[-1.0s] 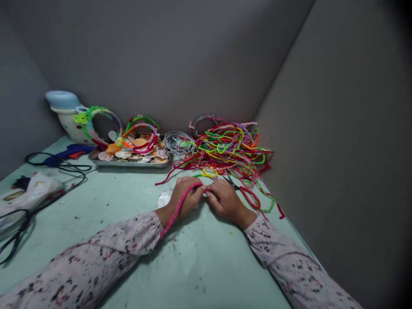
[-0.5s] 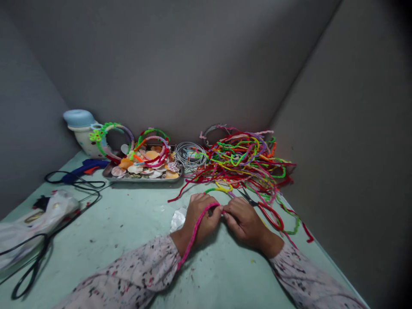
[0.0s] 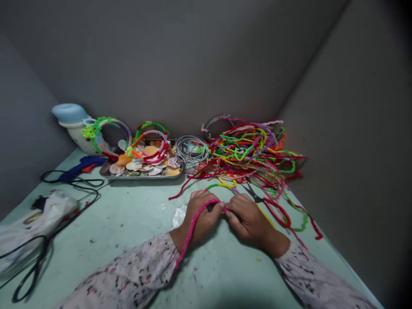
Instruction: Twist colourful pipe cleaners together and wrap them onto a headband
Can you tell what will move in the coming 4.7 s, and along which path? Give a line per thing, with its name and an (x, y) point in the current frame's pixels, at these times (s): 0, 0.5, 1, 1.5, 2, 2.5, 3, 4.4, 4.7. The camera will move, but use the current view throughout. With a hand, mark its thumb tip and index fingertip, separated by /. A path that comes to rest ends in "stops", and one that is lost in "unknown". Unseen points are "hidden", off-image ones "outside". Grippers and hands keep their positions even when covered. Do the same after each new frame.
pink pipe cleaner: (194, 221) (195, 218) (196, 217) (198, 201) (211, 155) (209, 161) (212, 164) (208, 180) (207, 180)
thin headband partly wrapped in green, yellow and lilac: (223, 185) (228, 188) (228, 190) (229, 190) stops
left hand: (223, 203)/(221, 211) (224, 203)/(223, 210) (224, 203)/(221, 210) (216, 190)/(213, 182) (229, 207)/(233, 202) (229, 205)/(234, 202) (230, 205)/(232, 202) (227, 205)/(227, 204) (228, 208)/(227, 206)
right hand: (228, 215)/(226, 216) (230, 215)/(227, 217) (230, 216)/(226, 218) (240, 204)/(236, 207) (239, 204)/(233, 205) (237, 206)/(229, 206) (237, 208)/(231, 209) (234, 212)/(231, 212) (233, 213)/(231, 214)

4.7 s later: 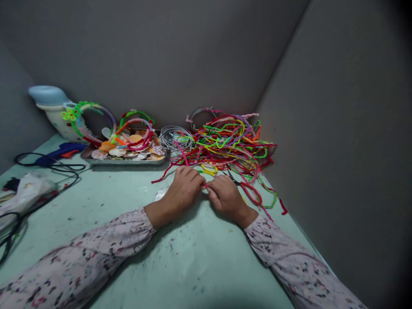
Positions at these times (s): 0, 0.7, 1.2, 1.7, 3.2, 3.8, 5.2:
pink pipe cleaner: (186, 162) (185, 162) (182, 157) (186, 156) (188, 158) (189, 157) (159, 182)
left hand: (204, 186)/(204, 185) (210, 186)/(212, 184) (204, 184)/(201, 191) (202, 185)/(199, 190) (200, 185)/(198, 191) (199, 185)/(198, 191) (201, 182)/(203, 176)

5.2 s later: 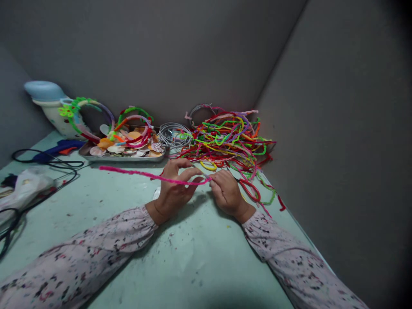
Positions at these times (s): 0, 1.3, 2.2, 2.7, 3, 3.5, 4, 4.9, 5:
pink pipe cleaner: (158, 178) (156, 195) (156, 187) (160, 171) (160, 164) (163, 162) (169, 157) (173, 153) (174, 156)
thin headband partly wrapped in green, yellow and lilac: (203, 172) (202, 171) (203, 166) (203, 165) stops
left hand: (200, 178)/(201, 172) (204, 183)/(201, 179) (204, 181)/(200, 181) (204, 181)/(199, 182) (202, 181)/(199, 180) (201, 181)/(199, 180) stops

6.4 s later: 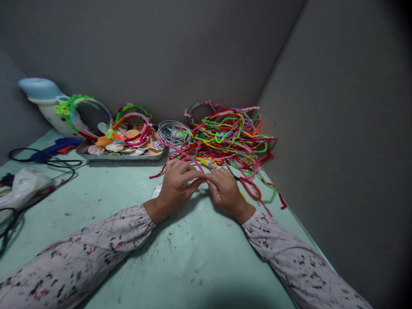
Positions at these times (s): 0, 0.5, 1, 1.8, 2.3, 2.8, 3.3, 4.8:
left hand: (204, 179)/(205, 176) (203, 179)/(206, 178) (204, 178)/(203, 177) (203, 178)/(202, 177) (203, 178)/(201, 177) (201, 178)/(200, 179) (201, 178)/(199, 179) (199, 180)/(199, 183)

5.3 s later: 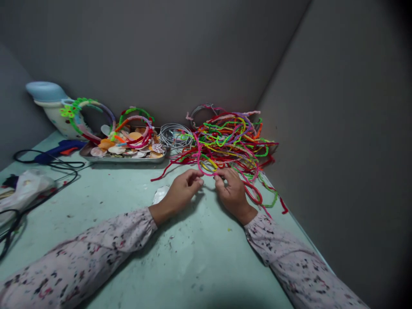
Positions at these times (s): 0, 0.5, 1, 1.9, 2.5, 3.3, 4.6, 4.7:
pink pipe cleaner: (198, 160) (194, 158) (181, 184) (167, 214) (164, 210) (166, 180) (170, 163) (171, 159)
thin headband partly wrapped in green, yellow and lilac: (210, 161) (207, 164) (205, 169) (203, 170) (203, 170) (202, 167) stops
left hand: (204, 181)/(204, 176) (199, 181)/(201, 175) (196, 176)/(203, 173) (203, 183)/(204, 181) (205, 185)/(203, 183) (202, 184)/(199, 187) stops
right hand: (218, 177)/(214, 177) (217, 177)/(213, 176) (214, 180)/(210, 181) (209, 186)/(206, 185) (209, 186)/(205, 186) stops

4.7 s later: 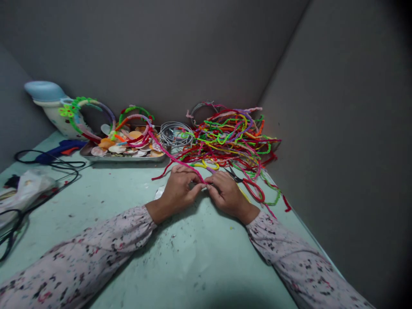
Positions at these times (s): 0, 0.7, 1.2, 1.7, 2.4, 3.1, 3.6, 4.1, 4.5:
pink pipe cleaner: (172, 158) (180, 155) (183, 154) (183, 153) (187, 157) (193, 153) stops
left hand: (205, 185)/(201, 186) (204, 184)/(200, 186) (203, 184)/(198, 187) (203, 182)/(199, 184) (202, 181)/(198, 186) (206, 182)/(204, 179) stops

